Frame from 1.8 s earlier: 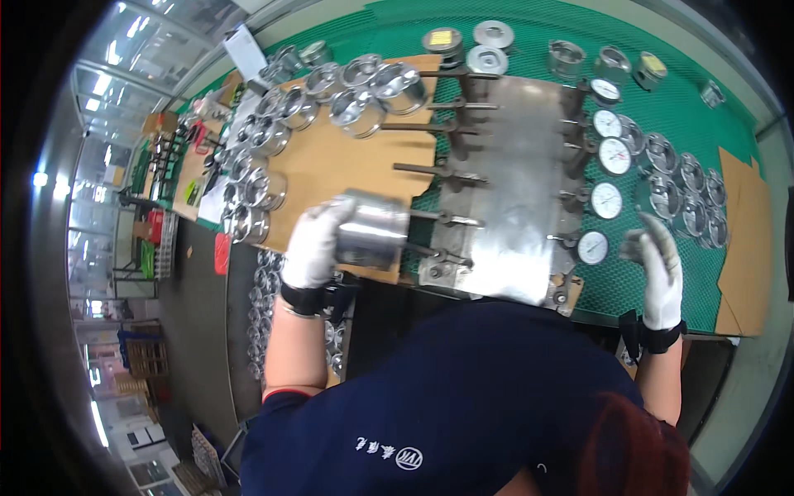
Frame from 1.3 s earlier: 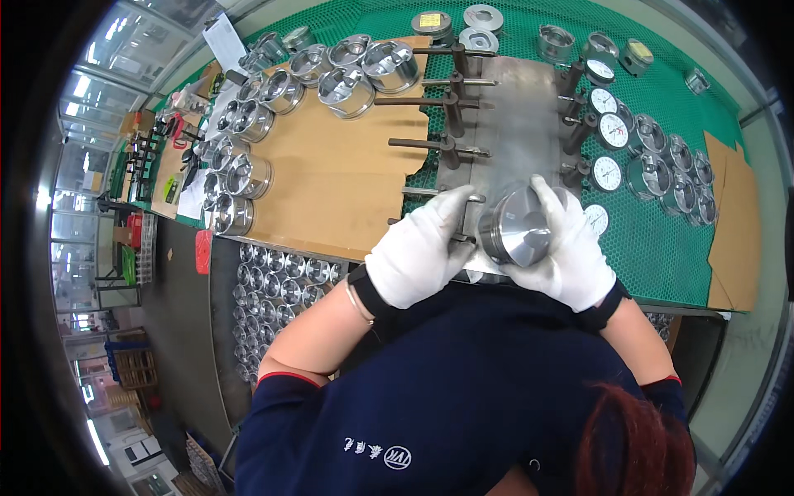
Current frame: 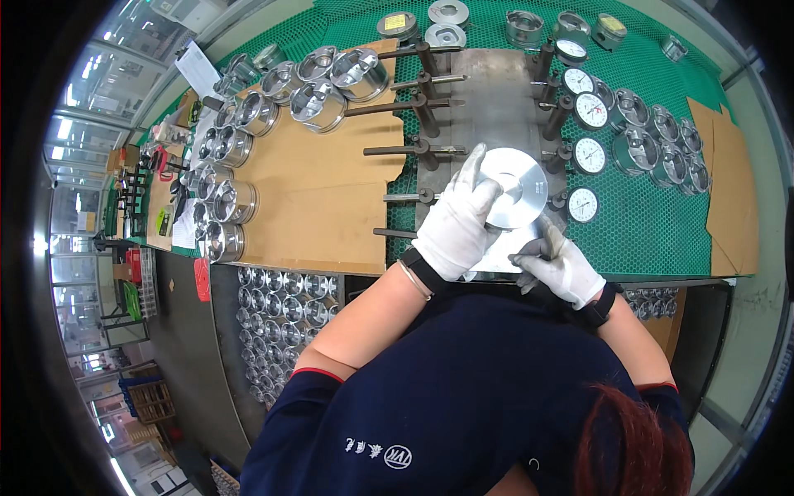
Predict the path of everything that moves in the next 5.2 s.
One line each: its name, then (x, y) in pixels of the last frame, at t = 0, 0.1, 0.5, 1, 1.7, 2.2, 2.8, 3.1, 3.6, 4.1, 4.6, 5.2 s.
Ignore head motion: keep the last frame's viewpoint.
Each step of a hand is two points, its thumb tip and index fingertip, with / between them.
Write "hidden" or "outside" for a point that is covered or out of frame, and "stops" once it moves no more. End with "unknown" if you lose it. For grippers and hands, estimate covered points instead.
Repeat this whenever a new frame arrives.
silver piston: (509, 188) (511, 188) (728, 290) (625, 176) (609, 149) stops
silver piston: (212, 184) (212, 184) (212, 184) (212, 184) (212, 184) (212, 184) (212, 184) (212, 184) (215, 180) (232, 212) (362, 262) (501, 219)
silver piston: (223, 241) (223, 241) (223, 241) (223, 241) (223, 241) (231, 244) (248, 240) (300, 232) (332, 204) stops
silver piston: (203, 216) (203, 216) (203, 216) (203, 216) (216, 210) (214, 221) (218, 239) (258, 218) (287, 194) stops
silver piston: (233, 202) (233, 202) (233, 202) (233, 202) (233, 202) (233, 202) (236, 201) (291, 179) (323, 152) stops
left hand: (494, 228)/(497, 193) (495, 226)/(496, 191) (579, 276)/(596, 206) (376, 223)/(354, 198) (233, 226)/(220, 205) (239, 232)/(223, 213) (250, 221)/(244, 206) (300, 207)/(297, 195) (229, 162)/(216, 158) (229, 187)/(231, 199) (324, 246)/(355, 242) (488, 255)/(501, 196)
right hand: (521, 262)/(536, 213) (521, 261)/(537, 212) (651, 215)/(627, 193) (632, 169)/(625, 180) (650, 186)/(650, 170) (659, 218)/(656, 210) (649, 204)/(642, 199) (658, 210)/(653, 205) (661, 256)/(659, 251) (675, 209)/(673, 200) (470, 286)/(458, 187) (496, 241)/(516, 163)

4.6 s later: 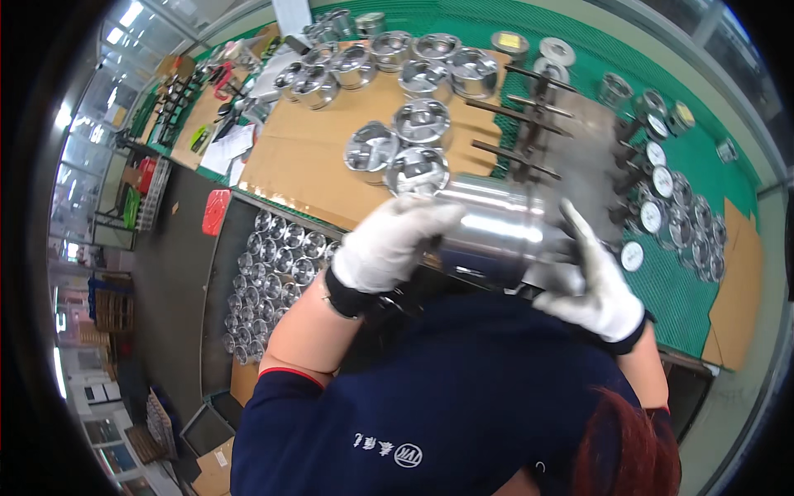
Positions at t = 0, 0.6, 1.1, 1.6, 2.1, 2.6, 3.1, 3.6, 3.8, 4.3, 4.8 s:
silver piston: (494, 233) (584, 242) (587, 224) (587, 222) (614, 277) (699, 308) (701, 296) (707, 300) stops
silver piston: (417, 175) (417, 175) (417, 175) (417, 175) (417, 175) (415, 179) (391, 221) (573, 257) (581, 248) (585, 235) (589, 222)
left hand: (450, 206)/(470, 215) (548, 274)/(581, 225) (564, 253)/(578, 219) (564, 249)/(580, 221) (595, 282)/(604, 242) (422, 195)/(412, 177) (397, 193)/(385, 199) (545, 245)/(547, 237) (537, 262)/(544, 216) (557, 267)/(573, 235) (565, 250)/(580, 221)
right hand: (543, 292)/(567, 203) (562, 263)/(604, 202) (569, 288)/(587, 255) (568, 286)/(589, 255) (611, 297)/(630, 248) (704, 309)/(696, 306) (704, 308)/(706, 303) (561, 303)/(609, 217) (561, 282)/(602, 214) (574, 296)/(587, 261) (569, 287)/(587, 252)

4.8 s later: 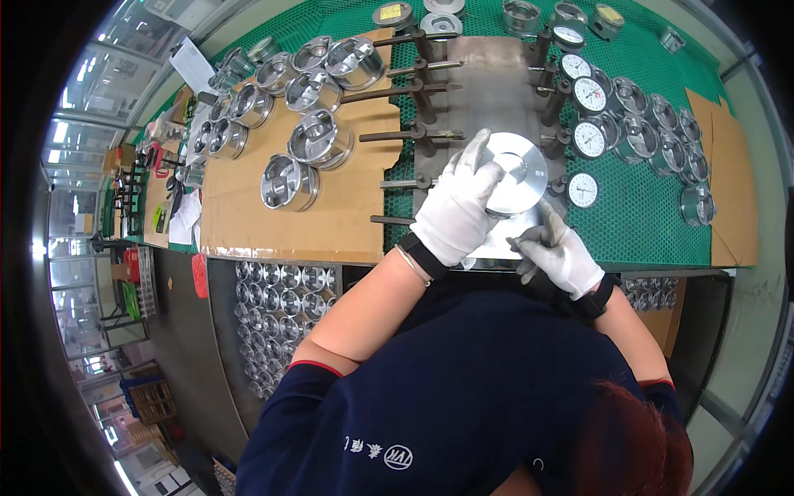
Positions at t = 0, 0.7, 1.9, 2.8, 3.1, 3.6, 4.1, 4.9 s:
silver piston: (509, 174) (510, 171) (690, 245) (701, 246) stops
silver piston: (289, 184) (289, 184) (287, 198) (485, 211) (500, 200) (509, 177) (509, 174) (515, 204)
left hand: (500, 209)/(502, 174) (505, 207)/(504, 169) (291, 179)/(281, 188) (455, 240)/(457, 192) (484, 241)/(484, 203) (493, 218)/(496, 183) (497, 214)/(498, 177) (506, 215)/(499, 167)
right hand: (520, 246)/(534, 199) (519, 250)/(533, 204) (702, 247)/(695, 255) (499, 250)/(515, 149) (520, 241)/(536, 166) (521, 247)/(537, 199) (522, 246)/(537, 199) (526, 252)/(538, 192)

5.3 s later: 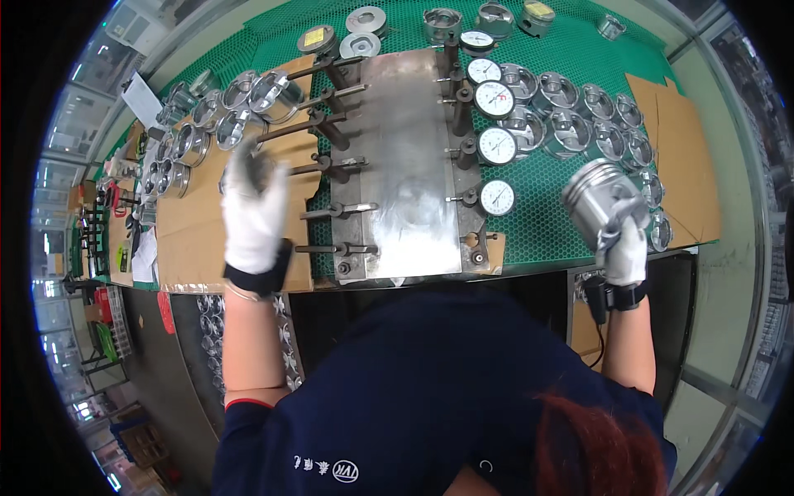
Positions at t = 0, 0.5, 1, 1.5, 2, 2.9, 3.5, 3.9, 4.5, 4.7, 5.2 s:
silver piston: (604, 203) (612, 186) (610, 191) (610, 191) (610, 191) (610, 191) (610, 191) (610, 191) (610, 191) (610, 191) hidden
silver piston: (246, 181) (246, 185) (293, 236) (408, 231) (425, 219) (419, 190) (429, 180) (416, 186) (420, 187) (431, 216) (607, 187)
left hand: (283, 168)/(255, 138) (263, 172)/(247, 171) (256, 218)/(279, 227) (378, 257)/(370, 207) (403, 249)/(409, 207) (410, 221)/(403, 193) (418, 215)/(416, 189) (404, 203)/(413, 190) (404, 219)/(401, 196) (412, 229)/(397, 184) (471, 460)/(513, 415)
right hand: (627, 206)/(612, 200) (627, 188)/(617, 191) (506, 233)/(506, 186) (420, 267)/(412, 182) (425, 261)/(420, 173) (444, 255)/(459, 208) (464, 236)/(470, 196) (444, 251)/(457, 211) (436, 256)/(461, 208) (444, 267)/(458, 198) (627, 196)/(621, 189)

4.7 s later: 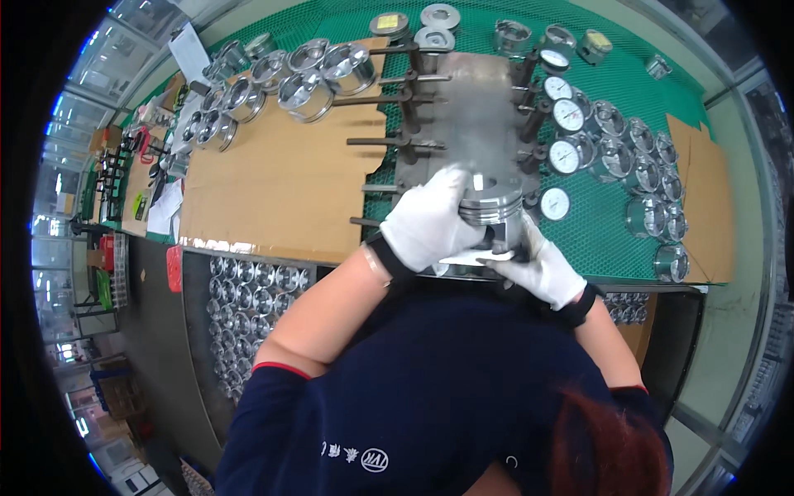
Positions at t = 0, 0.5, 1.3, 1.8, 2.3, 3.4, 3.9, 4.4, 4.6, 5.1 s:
silver piston: (491, 211) (642, 214) hidden hidden hidden hidden hidden hidden hidden hidden
phone in orange case: hidden hidden (175, 206) (189, 193) (184, 195) (184, 199) (183, 200) stops
left hand: (477, 219)/(470, 174) (566, 420)/(624, 362) (180, 219)/(182, 219) (194, 211)/(197, 198) (197, 193)/(186, 199) (199, 197)/(186, 205) (195, 196)/(184, 204) (200, 326)/(195, 328) (231, 387)/(227, 390) (298, 379)/(292, 370)
right hand: (498, 261)/(517, 199) (659, 225)/(653, 218) (654, 250)/(653, 250) (657, 286)/(657, 292) (669, 302)/(670, 311) (654, 318)/(651, 327) (672, 315)/(670, 323) (592, 63)/(588, 65) (385, 226)/(387, 214) (314, 329)/(309, 312)

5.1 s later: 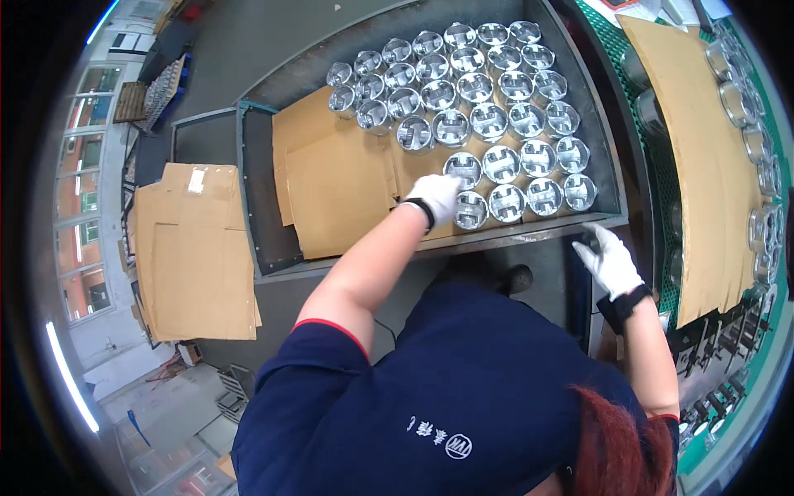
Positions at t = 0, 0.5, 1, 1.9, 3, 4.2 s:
bunch of three silver pistons: (476, 181) (483, 188) (462, 198) (435, 206) (654, 63) hidden
bunch of three silver pistons: (530, 186) (531, 188) (533, 195) (518, 190) (726, 159) hidden
left hand: (451, 202)/(455, 186) (495, 208)/(501, 184) (469, 211)/(472, 194) (444, 218)/(454, 202) (669, 82)/(670, 57) (410, 143)/(407, 109)
right hand: (576, 249)/(584, 229) (515, 213)/(533, 172) (518, 212)/(541, 178) (497, 198)/(515, 176) (718, 160)/(727, 144) (531, 169)/(529, 144)

